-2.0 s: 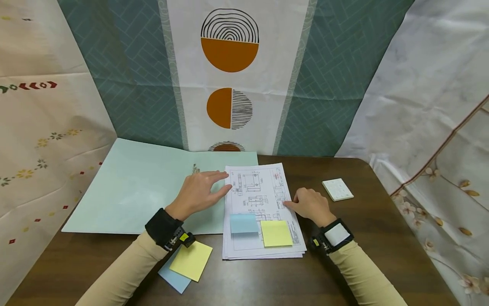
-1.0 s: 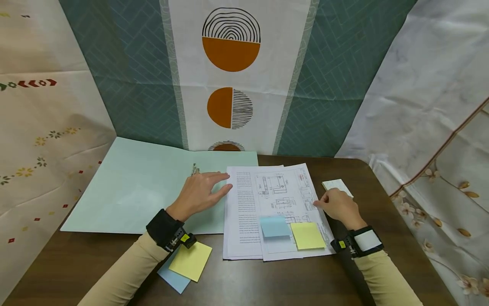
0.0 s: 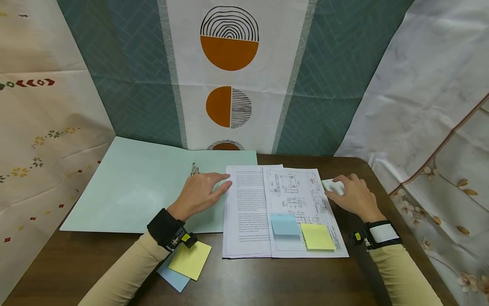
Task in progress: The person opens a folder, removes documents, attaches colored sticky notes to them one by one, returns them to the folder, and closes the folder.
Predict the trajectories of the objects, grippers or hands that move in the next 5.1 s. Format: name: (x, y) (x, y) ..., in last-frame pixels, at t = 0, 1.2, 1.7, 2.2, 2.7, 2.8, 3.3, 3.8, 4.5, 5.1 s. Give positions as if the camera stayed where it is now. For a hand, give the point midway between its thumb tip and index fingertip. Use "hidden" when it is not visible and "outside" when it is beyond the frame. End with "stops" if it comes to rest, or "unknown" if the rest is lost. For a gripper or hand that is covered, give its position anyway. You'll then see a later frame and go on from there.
green sticky note pad with white backing: (335, 187) (334, 186) (334, 185) (345, 172) (342, 170) (340, 168) (321, 168) (297, 168) (275, 169) (259, 172)
left hand: (228, 181) (228, 182) (228, 181) (227, 182) (228, 181) (228, 181) (231, 180) (240, 173) (245, 169) (253, 167)
right hand: (329, 188) (329, 185) (330, 184) (342, 169) (338, 167) (335, 167) (315, 165) (292, 167) (270, 167) (255, 170)

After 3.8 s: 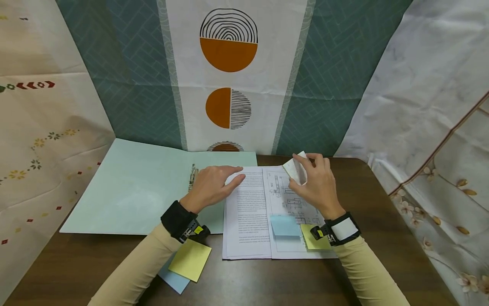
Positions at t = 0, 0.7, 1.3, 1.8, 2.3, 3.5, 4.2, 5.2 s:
green sticky note pad with white backing: (296, 168) (274, 170) (258, 173) (255, 172) (251, 173) (268, 156) (259, 167) (253, 179)
left hand: (240, 174) (244, 170) (253, 168) (251, 170) (247, 173) (249, 162) (249, 169) (247, 179)
right hand: (292, 167) (269, 168) (254, 170) (252, 169) (263, 164) (276, 162) (268, 165) (266, 164)

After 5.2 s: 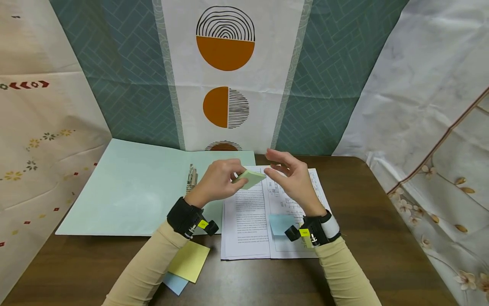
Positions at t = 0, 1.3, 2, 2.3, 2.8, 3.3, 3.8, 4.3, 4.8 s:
green sticky note pad with white backing: (251, 178) (256, 167) (253, 180) (254, 186) (267, 161) (254, 168) (254, 170) (241, 157) (245, 161)
left hand: (245, 179) (249, 169) (246, 182) (248, 186) (243, 163) (247, 176) (249, 176) (237, 163) (241, 166)
right hand: (263, 163) (267, 165) (263, 166) (258, 182) (275, 162) (264, 167) (264, 167) (267, 160) (262, 162)

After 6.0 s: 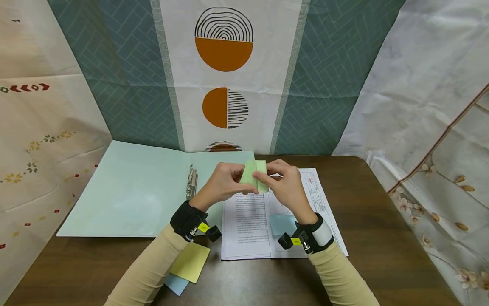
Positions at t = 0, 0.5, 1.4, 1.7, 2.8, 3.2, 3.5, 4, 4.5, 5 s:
green sticky note pad with white backing: (251, 175) (250, 168) (247, 168) (246, 167) (229, 177) (208, 171) (211, 196) (204, 242) (195, 265) (195, 266)
single green sticky note: (260, 176) (265, 169) (271, 171) (271, 170) (284, 164) stops
left hand: (253, 186) (248, 169) (241, 167) (238, 165) (221, 171) (204, 166) (206, 189) (203, 232) (194, 254) (194, 254)
right hand: (254, 173) (266, 162) (272, 167) (274, 167) (288, 159) stops

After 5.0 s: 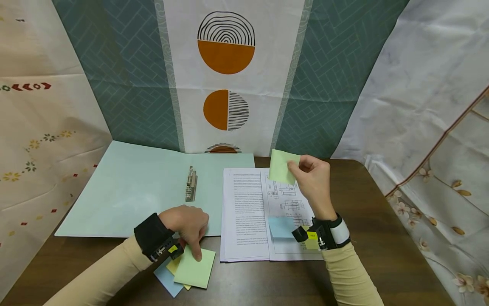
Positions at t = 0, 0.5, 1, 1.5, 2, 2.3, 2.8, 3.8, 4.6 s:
single green sticky note: (284, 167) (284, 167) (284, 167) (284, 164) (271, 165) (262, 170) (253, 174) (253, 186) (253, 177)
left hand: (193, 255) (192, 253) (212, 213) (221, 170) (226, 163) (234, 162) (238, 168) (237, 175) (237, 170)
right hand: (288, 162) (288, 163) (288, 163) (288, 164) (277, 169) (268, 175) (256, 182) (266, 172) (261, 170)

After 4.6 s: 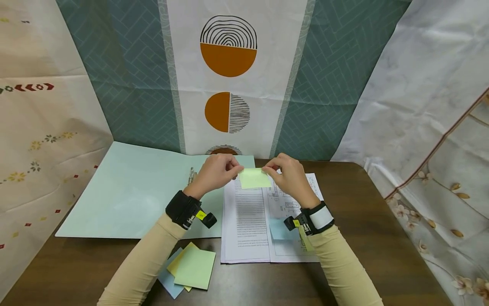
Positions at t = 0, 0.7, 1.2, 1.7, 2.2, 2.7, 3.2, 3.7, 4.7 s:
single green sticky note: (254, 178) (249, 175) (247, 182) (248, 192) (248, 187) (247, 191) stops
left hand: (238, 171) (236, 173) (233, 182) stops
right hand: (262, 172) (256, 174) (254, 182) (255, 186) (255, 186) (243, 188) (243, 192) (252, 192) (249, 193)

